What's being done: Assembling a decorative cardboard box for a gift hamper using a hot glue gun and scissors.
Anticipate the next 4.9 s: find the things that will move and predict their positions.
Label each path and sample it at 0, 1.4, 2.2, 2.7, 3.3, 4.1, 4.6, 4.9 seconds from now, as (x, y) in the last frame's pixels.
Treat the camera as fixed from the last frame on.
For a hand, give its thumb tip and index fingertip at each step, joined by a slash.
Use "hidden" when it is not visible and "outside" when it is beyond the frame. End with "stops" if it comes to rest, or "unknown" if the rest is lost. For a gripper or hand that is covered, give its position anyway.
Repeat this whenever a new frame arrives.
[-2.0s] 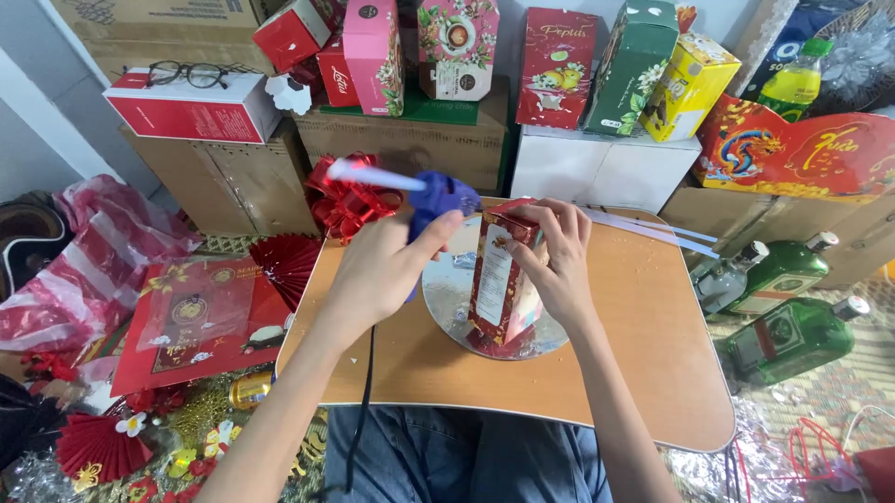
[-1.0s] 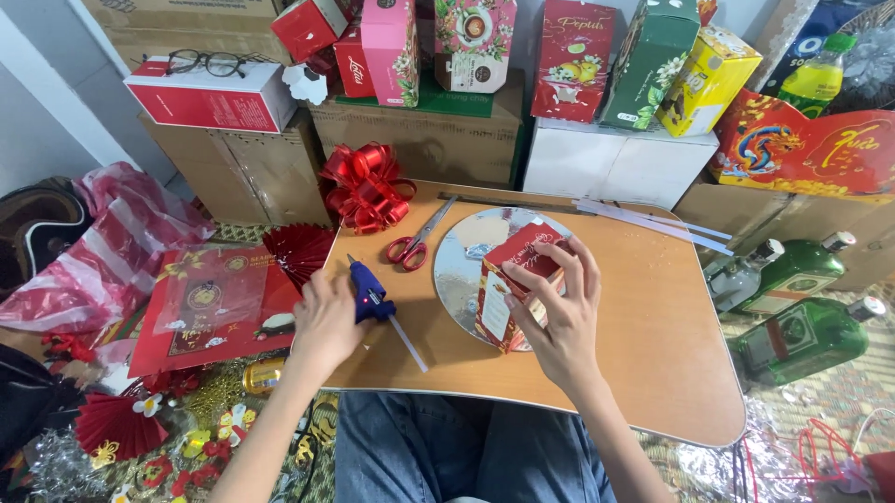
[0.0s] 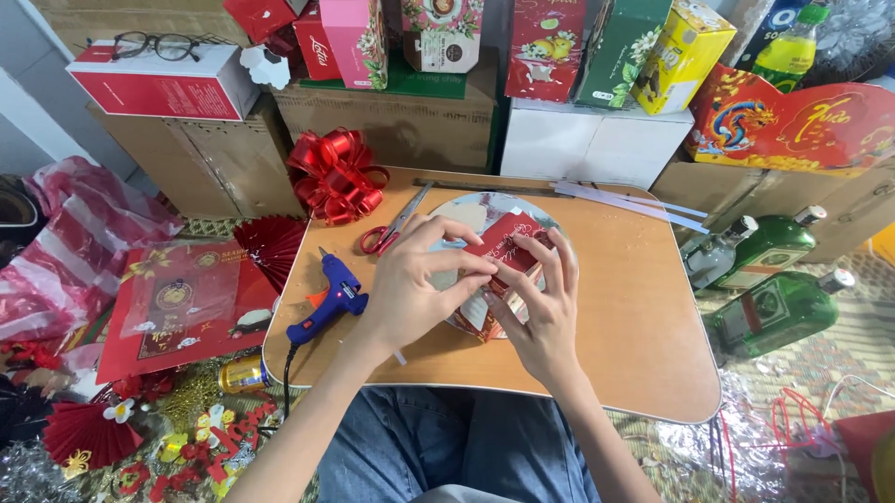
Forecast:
red floral Camelia box: (501, 270) (498, 274) (498, 259) (475, 255) (475, 252) (490, 319) (494, 318) (502, 261)
left hand: (489, 276)/(492, 271) (436, 220)/(434, 210) (490, 278)/(470, 227) (445, 224)/(438, 178) (460, 228)/(429, 179) (475, 243)/(463, 252) (489, 259)/(485, 275) (490, 263)/(481, 263)
right hand: (485, 290)/(490, 263) (482, 294)/(482, 258) (472, 298)/(553, 230) (480, 290)/(514, 232) (481, 291)/(508, 252) (527, 298)/(534, 290) (527, 295)/(519, 285) (535, 266)/(537, 243)

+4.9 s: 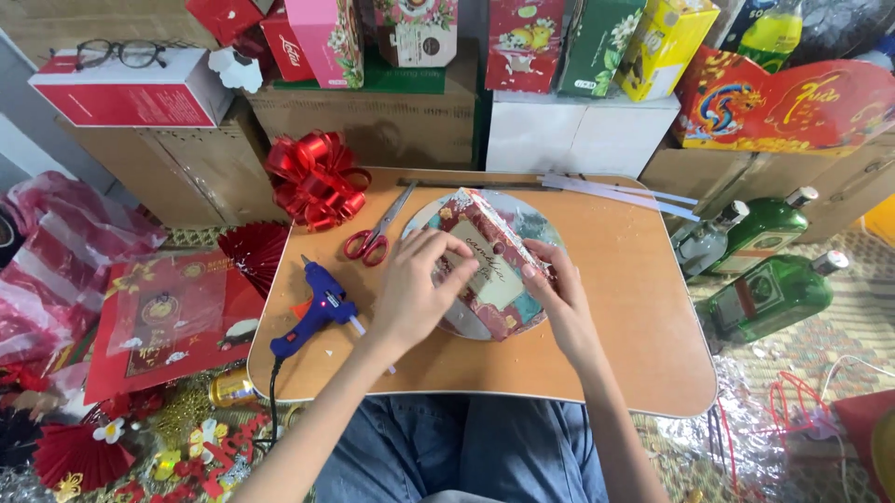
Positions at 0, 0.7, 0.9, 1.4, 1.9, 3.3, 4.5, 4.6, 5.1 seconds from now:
red floral Camelia box: (489, 260) (521, 228) (511, 225) (514, 229) (507, 233) (542, 251) (520, 278) (524, 266) (548, 276)
left hand: (476, 263)/(468, 263) (411, 259)/(410, 233) (510, 282)/(444, 219) (429, 239)/(448, 258) (503, 285)/(475, 280) (500, 233)/(503, 232) (499, 257)/(488, 261) (498, 246)/(488, 255) (499, 264)/(497, 281)
right hand: (523, 264)/(525, 240) (546, 261)/(570, 234) (547, 272)/(572, 246) (549, 274)/(565, 253) (534, 277)/(558, 254) (542, 292)/(571, 260) (535, 313)/(586, 247) (542, 312)/(603, 261) (552, 292)/(552, 277)

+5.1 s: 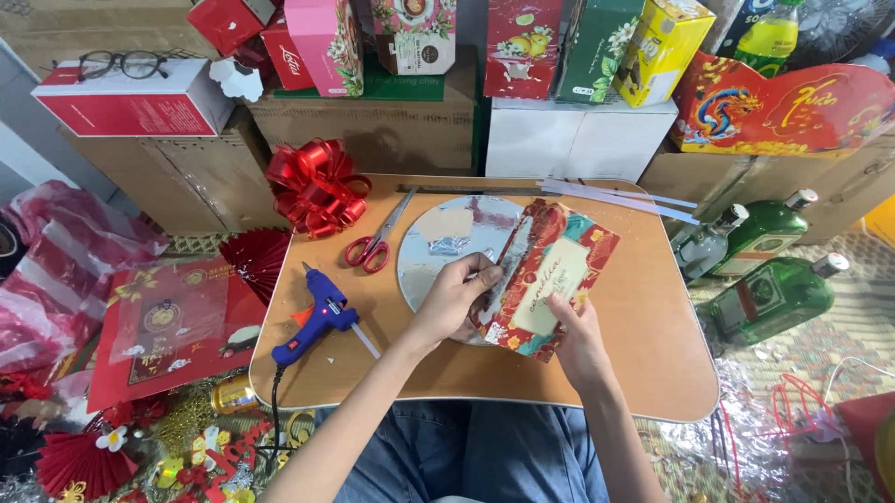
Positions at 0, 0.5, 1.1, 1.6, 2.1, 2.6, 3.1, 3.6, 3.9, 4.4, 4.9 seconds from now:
red floral Camelia box: (548, 279) (575, 272) (607, 267) (628, 265) (629, 270) (615, 271) (597, 272) (638, 267) (612, 277) (611, 273) (536, 288)
red-handled scissors: (379, 236) (379, 236) (383, 233) (442, 270) (491, 325) (487, 327) (483, 326) (502, 334) (504, 330) (503, 321) (471, 288)
left hand: (499, 269)/(497, 285) (437, 261)/(428, 289) (374, 252)/(362, 247) (452, 331)/(446, 299) (465, 362)/(456, 362) (461, 361)/(470, 358) (461, 357)/(462, 345) (487, 376)/(484, 363) (484, 375)/(484, 349) (490, 360)/(496, 347) (441, 301)/(446, 273)
right hand: (552, 295)/(552, 280) (575, 284)/(585, 266) (589, 279)/(624, 268) (610, 291)/(636, 266) (617, 309)/(622, 284) (623, 292)/(616, 271) (618, 282)/(601, 273) (644, 291)/(636, 272) (603, 315)/(600, 289) (606, 306)/(608, 281) (549, 300)/(577, 244)

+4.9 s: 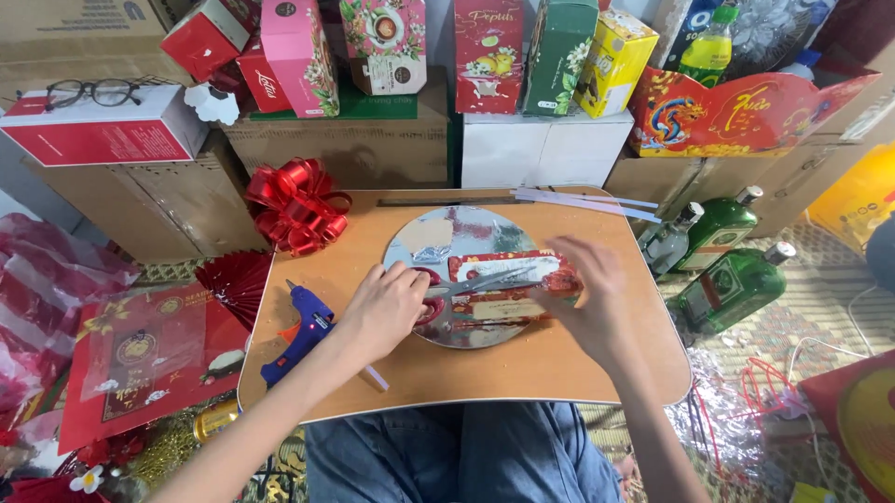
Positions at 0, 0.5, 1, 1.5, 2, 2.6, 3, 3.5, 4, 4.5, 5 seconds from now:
red-handled scissors: (450, 291) (440, 298) (442, 300) (424, 297) (412, 303) (422, 302) (421, 300) (425, 312) (429, 324) (394, 289) (407, 292)
left hand: (422, 306)/(426, 279) (405, 318)/(398, 301) (407, 322)/(399, 319) (385, 321)/(373, 299) (372, 327)/(361, 301) (387, 321)/(376, 313) (385, 316)/(374, 318) (397, 335)/(378, 330) (420, 337)/(412, 366) (372, 319)/(352, 322) (371, 318)/(359, 301)
right hand: (524, 295)/(546, 241) (502, 297)/(505, 264) (505, 292)/(508, 261) (505, 293)/(508, 268) (502, 274)/(502, 273) (498, 272)/(498, 269) (502, 268)/(496, 265) (497, 264)/(501, 262) (504, 271)/(507, 270) (715, 253)/(704, 252) (651, 279)/(655, 274)

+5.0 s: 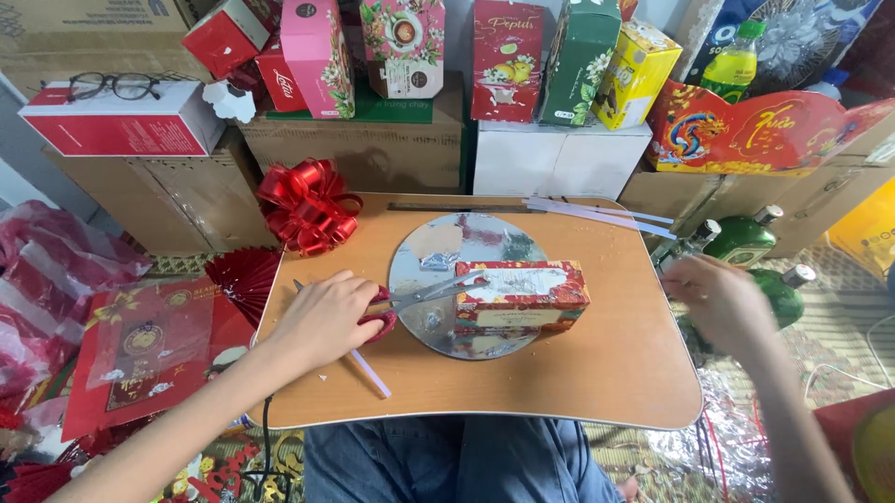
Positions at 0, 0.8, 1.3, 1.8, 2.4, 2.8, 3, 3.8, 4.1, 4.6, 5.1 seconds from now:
red-handled scissors: (417, 296) (442, 280) (450, 279) (449, 281) (425, 266) (392, 299) (381, 309) (391, 304) (390, 304) (398, 304) (403, 301)
left hand: (380, 320)/(369, 303) (398, 291)/(390, 282) (406, 282)/(400, 287) (410, 290)/(399, 293) (383, 282)/(371, 281) (353, 313)/(346, 301) (333, 323)/(340, 301) (352, 320)/(350, 307) (350, 320)/(347, 303) (357, 322)/(352, 307) (363, 315)/(358, 304)
right hand: (668, 294)/(672, 290) (529, 279)/(526, 272) (529, 281)/(523, 275) (528, 276)/(523, 276) (751, 311)/(751, 311) (633, 282)/(630, 276) (492, 315)/(487, 275) (484, 288)/(489, 290) (480, 283)/(489, 287) (495, 277)/(486, 284) (602, 252)/(602, 243)

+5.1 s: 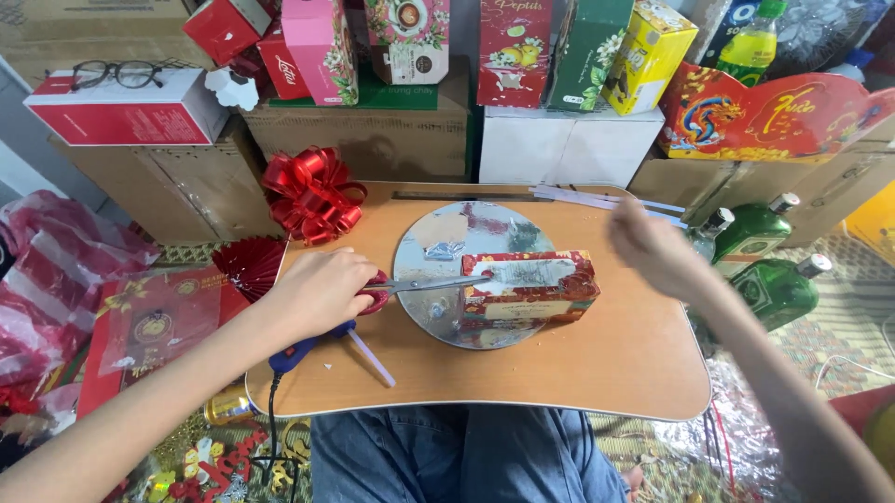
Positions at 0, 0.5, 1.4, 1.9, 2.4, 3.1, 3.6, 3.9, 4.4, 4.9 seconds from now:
red floral Camelia box: (529, 286) (529, 286) (532, 284) (530, 286) (528, 287) (519, 284) (525, 283) (518, 294) (517, 311) (517, 315)
red-handled scissors: (411, 285) (415, 287) (423, 283) (426, 286) (427, 291) (416, 299) (411, 280) (410, 274) (421, 273) (429, 275)
left hand: (370, 299)/(366, 288) (382, 309)/(378, 310) (383, 304)/(374, 294) (387, 301)/(374, 298) (386, 308)/(372, 323) (400, 320)/(382, 334) (370, 302)/(360, 291) (369, 294)/(358, 282) (384, 291)/(374, 276) (392, 292)/(385, 277)
right hand: (613, 237)/(613, 227) (664, 254)/(650, 252) (503, 259)/(510, 260) (504, 260)/(513, 261) (503, 256)/(507, 258) (507, 263)/(506, 261) (506, 255)/(504, 257) (505, 251)/(513, 241) (505, 247)/(500, 245) (493, 260)/(498, 253)

